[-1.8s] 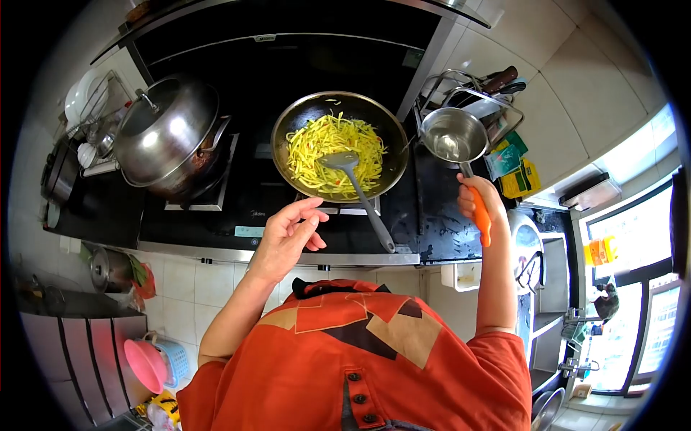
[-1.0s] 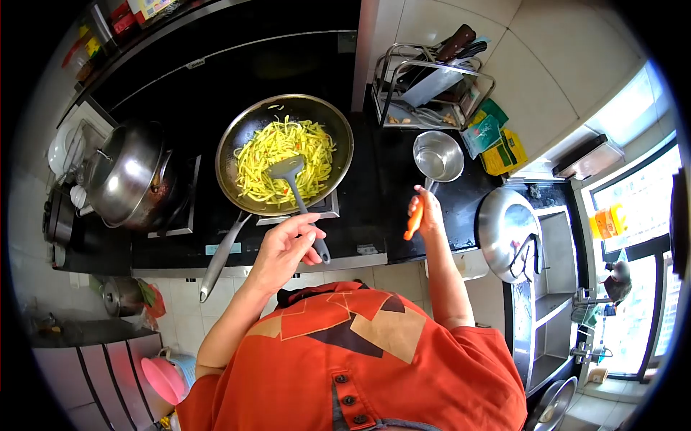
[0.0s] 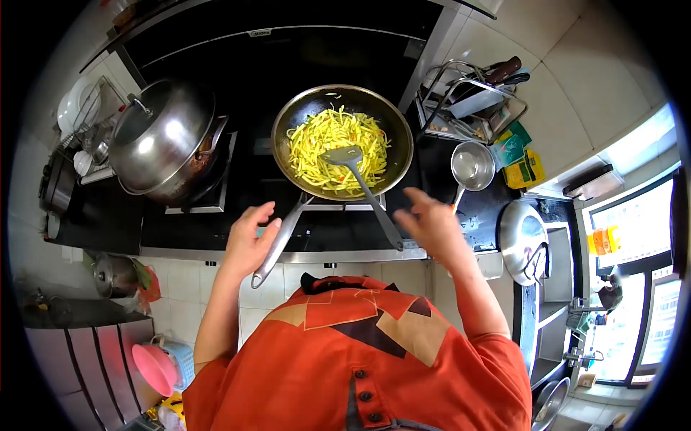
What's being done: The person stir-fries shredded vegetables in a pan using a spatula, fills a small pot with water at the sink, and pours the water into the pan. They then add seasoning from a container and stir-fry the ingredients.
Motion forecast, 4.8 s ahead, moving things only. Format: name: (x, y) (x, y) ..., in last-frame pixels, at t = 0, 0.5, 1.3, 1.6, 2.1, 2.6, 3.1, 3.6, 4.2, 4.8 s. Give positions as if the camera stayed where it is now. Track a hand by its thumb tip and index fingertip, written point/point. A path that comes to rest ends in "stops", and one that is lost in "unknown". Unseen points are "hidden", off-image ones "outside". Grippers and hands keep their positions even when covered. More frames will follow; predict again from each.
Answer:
grey spatula: (362, 183) (398, 177) (375, 137) (363, 129) (336, 108) (362, 168) (396, 170) (411, 134) (347, 186) (343, 149)
left hand: (277, 223)/(272, 204) (287, 234)/(303, 230) (291, 237)/(306, 232) (289, 235)/(305, 231) (291, 235)/(307, 232) (289, 236)/(305, 231) (294, 238)/(308, 234) stops
right hand: (401, 214)/(410, 186) (444, 184)/(441, 178) (396, 148)/(396, 153) (405, 145)/(399, 135) (333, 150)/(334, 145) (412, 191)/(404, 177) (435, 178)/(434, 173) (441, 133)/(448, 135) (401, 208)/(397, 199) (389, 164)/(389, 165)

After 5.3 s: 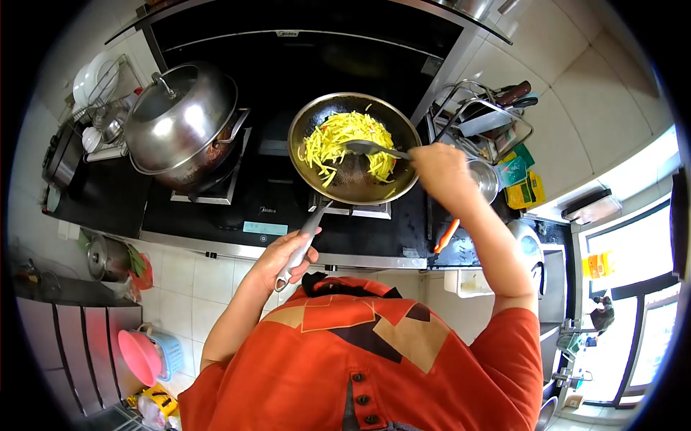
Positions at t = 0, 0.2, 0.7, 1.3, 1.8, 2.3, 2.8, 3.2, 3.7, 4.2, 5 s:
grey spatula: (384, 150) (420, 148) (374, 146) (386, 193) (368, 132) (392, 150) (381, 156) (380, 150) (378, 170) (382, 147) (404, 136)
right hand: (425, 165)/(424, 165) (452, 152)/(454, 152) (421, 170)/(419, 159) (436, 207)/(436, 199) (400, 156)/(400, 154) (428, 170)/(426, 168) (420, 180)/(418, 173) (420, 170)/(416, 159) (415, 195)/(411, 186) (425, 166)/(425, 168) (434, 152)/(437, 158)

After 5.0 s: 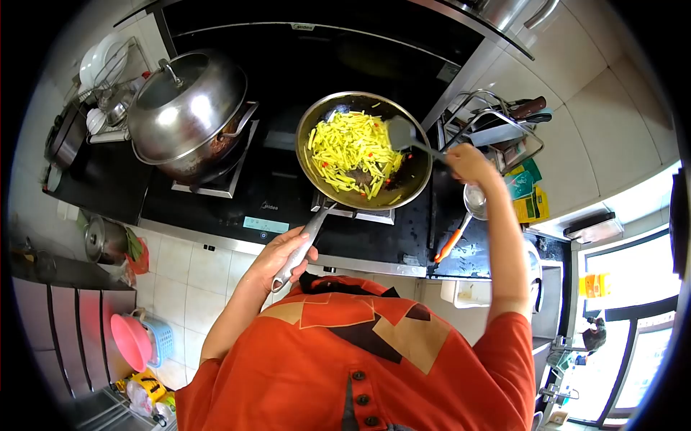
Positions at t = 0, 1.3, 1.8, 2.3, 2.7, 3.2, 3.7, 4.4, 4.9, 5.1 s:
grey spatula: (416, 143) (365, 166) (387, 154) (388, 146) (392, 147) (382, 153) (395, 185) (391, 183) (404, 155) (402, 162)
left hand: (306, 235)/(318, 229) (306, 234)/(318, 230) (300, 230)/(310, 227) (297, 229)/(309, 224) (296, 228)/(309, 224) (296, 230)/(307, 224) (298, 231)/(309, 228) (287, 228)/(295, 219) (285, 228)/(292, 221) (282, 226)/(289, 219)
right hand: (445, 162)/(447, 168) (411, 192)/(411, 193) (432, 175)/(428, 175) (434, 167)/(433, 167) (420, 171)/(419, 175) (400, 170)/(395, 163) (441, 217)/(439, 210) (440, 226)/(430, 205) (445, 197)/(444, 185) (442, 201)/(438, 194)

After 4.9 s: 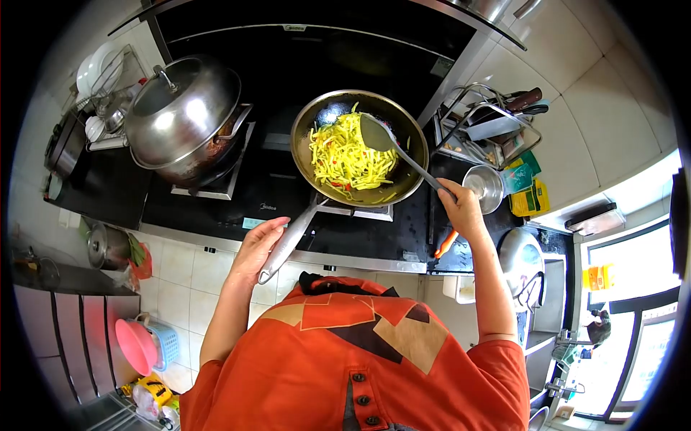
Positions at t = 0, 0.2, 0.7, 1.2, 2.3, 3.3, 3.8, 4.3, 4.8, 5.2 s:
grey spatula: (398, 151) (397, 158) (405, 163) (391, 170) (383, 180) (376, 161) (364, 167) (367, 167) (393, 179) (426, 143)
left hand: (282, 227)/(288, 220) (279, 225)/(286, 218) (274, 221)/(282, 217) (279, 223)/(285, 218) (272, 223)/(280, 218) (273, 224)/(282, 222) (278, 220)/(287, 218) (277, 222)/(285, 220) (287, 223)/(301, 226) (289, 226)/(300, 231)
right hand: (441, 192)/(440, 179) (438, 196)/(435, 188) (450, 206)/(442, 201) (423, 206)/(415, 202) (425, 218)/(416, 215) (412, 205)/(405, 198) (405, 204)/(395, 203) (416, 206)/(406, 202) (452, 204)/(439, 190) (468, 165)/(466, 164)

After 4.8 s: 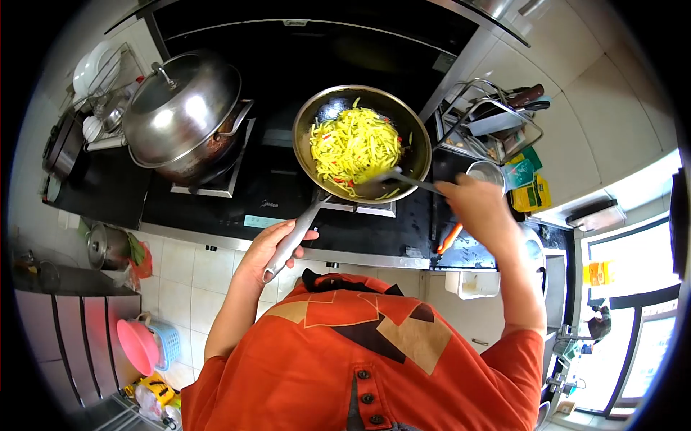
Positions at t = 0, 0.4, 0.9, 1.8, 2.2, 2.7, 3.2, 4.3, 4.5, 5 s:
grey spatula: (397, 176) (430, 139) (405, 112) (422, 168) (422, 172) (373, 167) (395, 145) (437, 145) (398, 139) (390, 114)
right hand: (457, 201)/(444, 187) (472, 162)/(470, 160) (430, 133)/(429, 128) (474, 163)/(472, 161) (480, 160)/(473, 158) (417, 158)/(413, 153) (433, 136)/(431, 138) (475, 148)/(475, 147) (435, 157)/(435, 163) (427, 138)/(427, 133)

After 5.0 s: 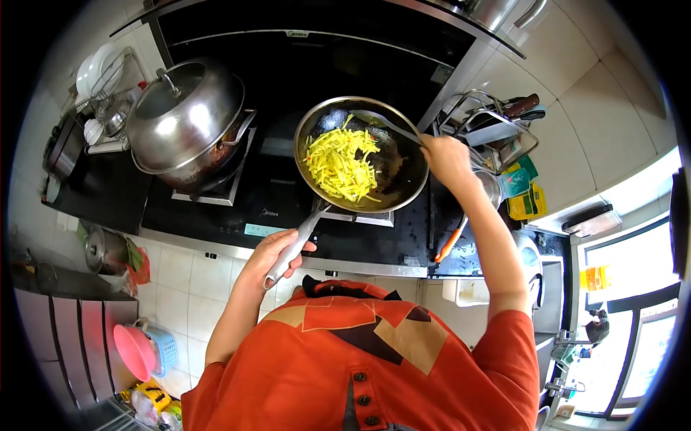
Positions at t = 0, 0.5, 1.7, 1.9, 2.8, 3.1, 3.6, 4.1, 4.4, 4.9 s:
grey spatula: (390, 126) (390, 190) (404, 169) (395, 184) (388, 179) (380, 181) (383, 171) (371, 172) (381, 164) (370, 161)
left hand: (295, 233)/(306, 238) (295, 232)/(305, 237) (288, 229)/(300, 234) (284, 228)/(297, 233) (267, 221)/(275, 217) (259, 216)/(265, 213) (265, 214)/(272, 213) (261, 209)/(269, 211) stops
right hand: (425, 149)/(425, 144) (461, 208)/(450, 198) (442, 216)/(446, 204) (434, 227)/(432, 223) (422, 220)/(416, 218) (422, 224)/(413, 223) (415, 214)/(412, 208) (405, 216)/(399, 214) (411, 209)/(406, 205) (403, 204)/(395, 202)

